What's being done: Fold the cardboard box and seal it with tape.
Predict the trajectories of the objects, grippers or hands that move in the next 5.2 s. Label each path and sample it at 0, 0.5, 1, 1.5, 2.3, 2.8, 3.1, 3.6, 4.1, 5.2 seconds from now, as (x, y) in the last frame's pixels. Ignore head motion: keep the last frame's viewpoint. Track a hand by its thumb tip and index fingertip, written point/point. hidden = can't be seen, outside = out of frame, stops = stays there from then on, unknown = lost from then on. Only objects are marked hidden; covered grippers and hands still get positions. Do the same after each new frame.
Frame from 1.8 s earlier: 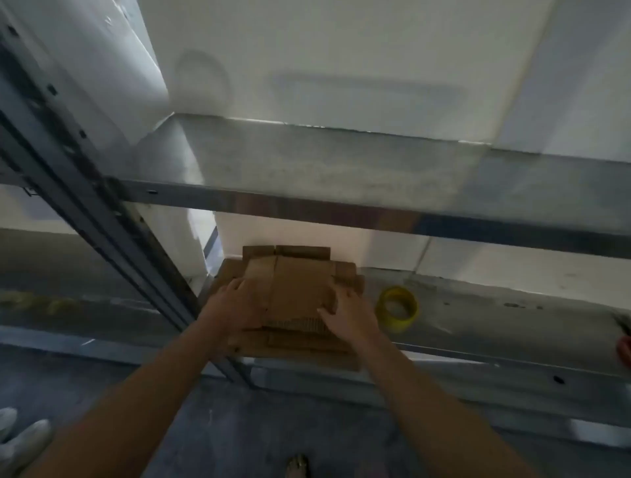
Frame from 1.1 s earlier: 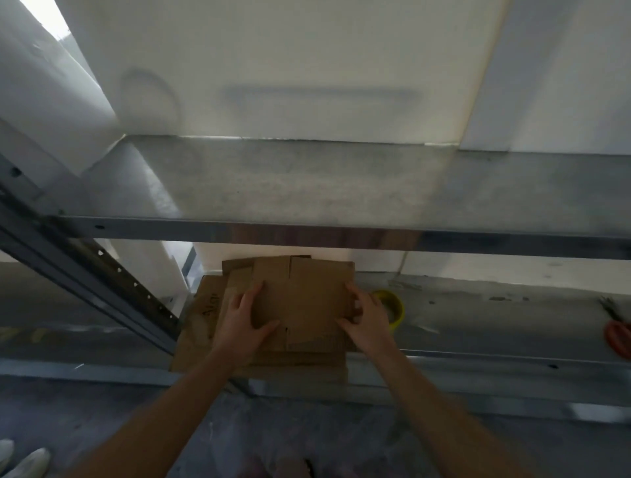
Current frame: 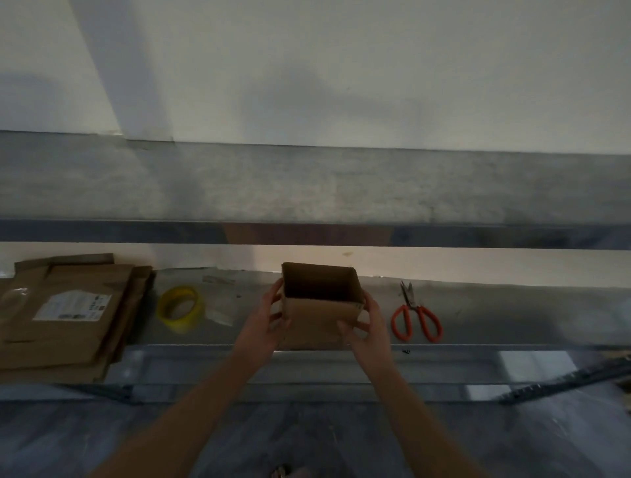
small cardboard box: (320, 307) (306, 317) (305, 324) (305, 323) (303, 310) stops
yellow tape roll: (180, 307) (180, 307) (180, 307) (180, 307) (180, 307) (180, 307) (179, 305) (180, 308) (238, 281) (293, 283)
left hand: (293, 318)/(284, 279) (285, 321)/(275, 292) (283, 328)/(277, 292) (286, 331)/(280, 297) (283, 303)/(277, 278) (188, 331)/(190, 305) (176, 328)/(183, 302) (179, 322)/(190, 303) (241, 286)/(245, 262) (303, 284)/(298, 270)
right hand: (338, 320)/(357, 292) (321, 323)/(332, 299) (320, 330)/(333, 294) (321, 324)/(334, 295) (321, 298)/(329, 277) (214, 326)/(213, 302) (217, 325)/(225, 305) (223, 307)/(225, 309) (303, 280)/(303, 282) (337, 295)/(345, 291)

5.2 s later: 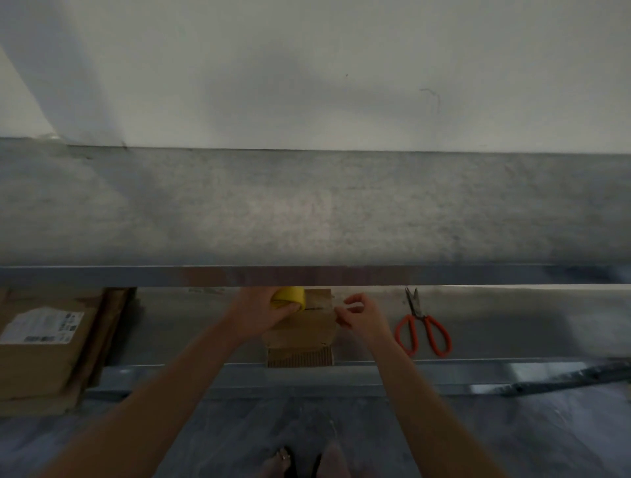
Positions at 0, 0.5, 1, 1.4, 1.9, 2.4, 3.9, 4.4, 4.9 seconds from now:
small cardboard box: (302, 329) (301, 330) (297, 329) (295, 328) (294, 328) (291, 329) (289, 329) stops
yellow tape roll: (286, 299) (286, 297) (280, 302) (274, 303) (270, 302) (256, 308) (220, 326) (223, 326) (227, 327)
left hand: (297, 303)/(291, 284) (301, 306)/(292, 284) (293, 309)/(288, 288) (289, 307)/(284, 281) (285, 303)/(275, 284) (276, 317)/(267, 295) (232, 331)/(231, 314) (235, 334)/(237, 315) (240, 335)/(240, 316)
right hand: (335, 309)/(344, 305) (333, 324)/(332, 308) (321, 319)/(327, 299) (317, 316)/(321, 291) (309, 323)/(307, 285) (310, 324)/(307, 289) (309, 334)/(316, 296) (316, 339)/(329, 298) (415, 341)/(424, 326)

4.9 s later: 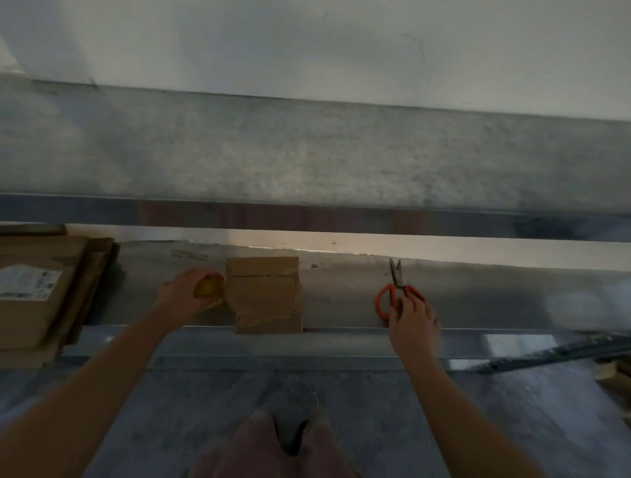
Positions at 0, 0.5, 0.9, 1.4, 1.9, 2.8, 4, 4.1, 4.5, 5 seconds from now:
yellow tape roll: (208, 289) (198, 291) (189, 294) (185, 297) (186, 296) (186, 297) (172, 305) (170, 306) (171, 303) (138, 292)
red-handled scissors: (398, 292) (382, 305) (267, 352) (215, 344) (222, 336) (258, 341) (339, 298) stops
left hand: (221, 298)/(222, 279) (210, 298)/(210, 276) (203, 298)/(204, 277) (198, 301)/(201, 278) (201, 297)/(203, 279) (199, 299)/(202, 279) (190, 301)/(190, 284) (187, 304)/(188, 287) (187, 304)/(187, 286) (155, 296)/(155, 280)
right hand: (393, 309)/(404, 297) (371, 318)/(388, 316) (254, 380)/(269, 346) (200, 343)/(205, 347) (204, 338)/(205, 348) (243, 353)/(264, 333) (200, 313)/(219, 288) (199, 308)/(219, 288) (205, 306)/(221, 289) (208, 304)/(225, 288)

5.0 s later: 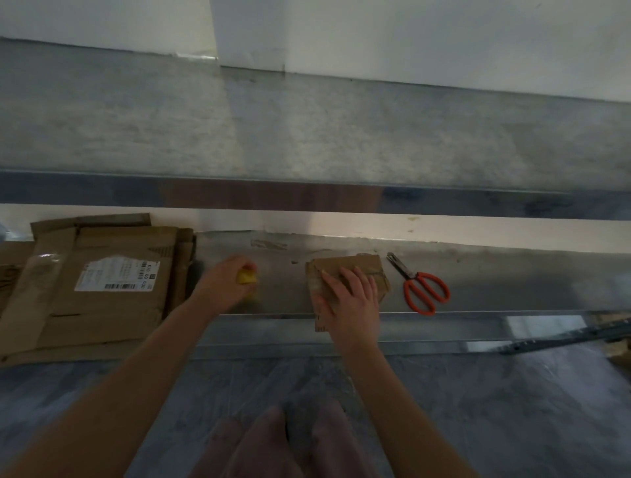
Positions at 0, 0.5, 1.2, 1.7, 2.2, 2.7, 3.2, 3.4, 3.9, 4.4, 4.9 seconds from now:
small cardboard box: (345, 286) (349, 287) (350, 291) (350, 291) (350, 291) (350, 291) (349, 293) (348, 293) (354, 289) (339, 271) (336, 259)
yellow tape roll: (244, 282) (263, 284) (220, 284) (230, 286) stops
left hand: (261, 285)/(259, 269) (279, 291)/(276, 274) (240, 308)/(241, 275) (246, 313)/(247, 292) (242, 314)/(247, 282) (280, 324)/(274, 286) (336, 303)/(319, 282) (337, 290)/(320, 275) (349, 317)/(324, 272) (340, 300)/(329, 269) (328, 288)/(315, 248)
right hand: (321, 292)/(327, 276) (314, 295)/(323, 274) (261, 312)/(259, 312) (269, 308)/(267, 311) (266, 306)/(280, 301) (310, 329)/(313, 292) (380, 308)/(384, 281) (382, 293)/(384, 275) (375, 293)/(394, 259) (361, 296)/(368, 270) (357, 291)/(364, 265)

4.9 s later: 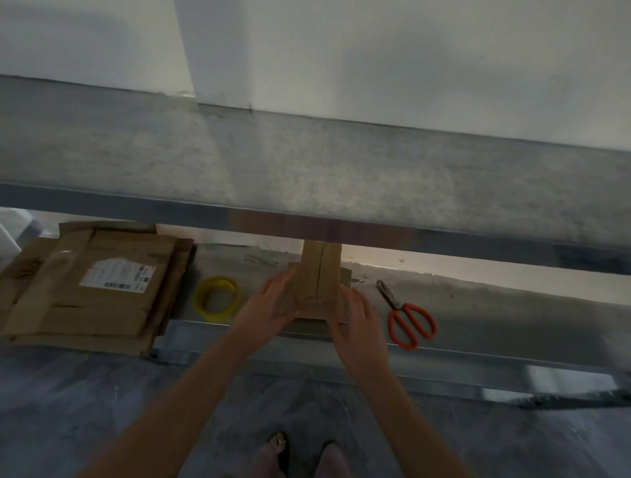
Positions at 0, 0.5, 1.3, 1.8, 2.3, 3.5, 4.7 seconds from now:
yellow tape roll: (217, 299) (217, 299) (224, 320) (251, 295) (265, 294) (268, 288) (264, 289)
left hand: (300, 308)/(293, 268) (206, 330)/(209, 306) (218, 324)/(235, 311) (272, 310)/(270, 289) (278, 299)/(282, 279) (281, 298)/(285, 277) (277, 302)/(280, 280)
right hand: (328, 314)/(341, 289) (239, 330)/(250, 302) (251, 327)/(255, 328) (316, 304)/(316, 304) (343, 295)/(342, 296) (311, 299)/(325, 286) (402, 322)/(410, 307)

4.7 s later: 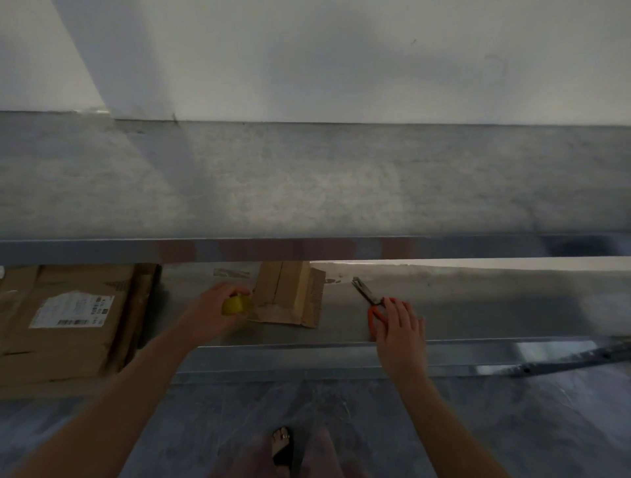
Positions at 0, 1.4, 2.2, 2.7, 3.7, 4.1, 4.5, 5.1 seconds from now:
yellow tape roll: (234, 305) (230, 312) (225, 303) (222, 301) (221, 301) (222, 299) (222, 302) (229, 312)
red-handled scissors: (377, 307) (275, 332) (269, 331) (237, 376) (237, 354) (259, 365) (352, 331) (367, 313)
left hand: (248, 317)/(249, 293) (243, 323)/(248, 299) (227, 318)/(242, 291) (227, 318)/(240, 291) (226, 316)/(237, 293) (227, 314)/(236, 292) (231, 316)/(238, 292) (238, 325)/(241, 302)
right hand: (381, 318)/(388, 301) (278, 341)/(286, 326) (274, 338)/(279, 323) (225, 381)/(248, 376) (235, 348)/(239, 357) (256, 371)/(276, 354) (348, 333)/(362, 328) (347, 333)/(360, 308)

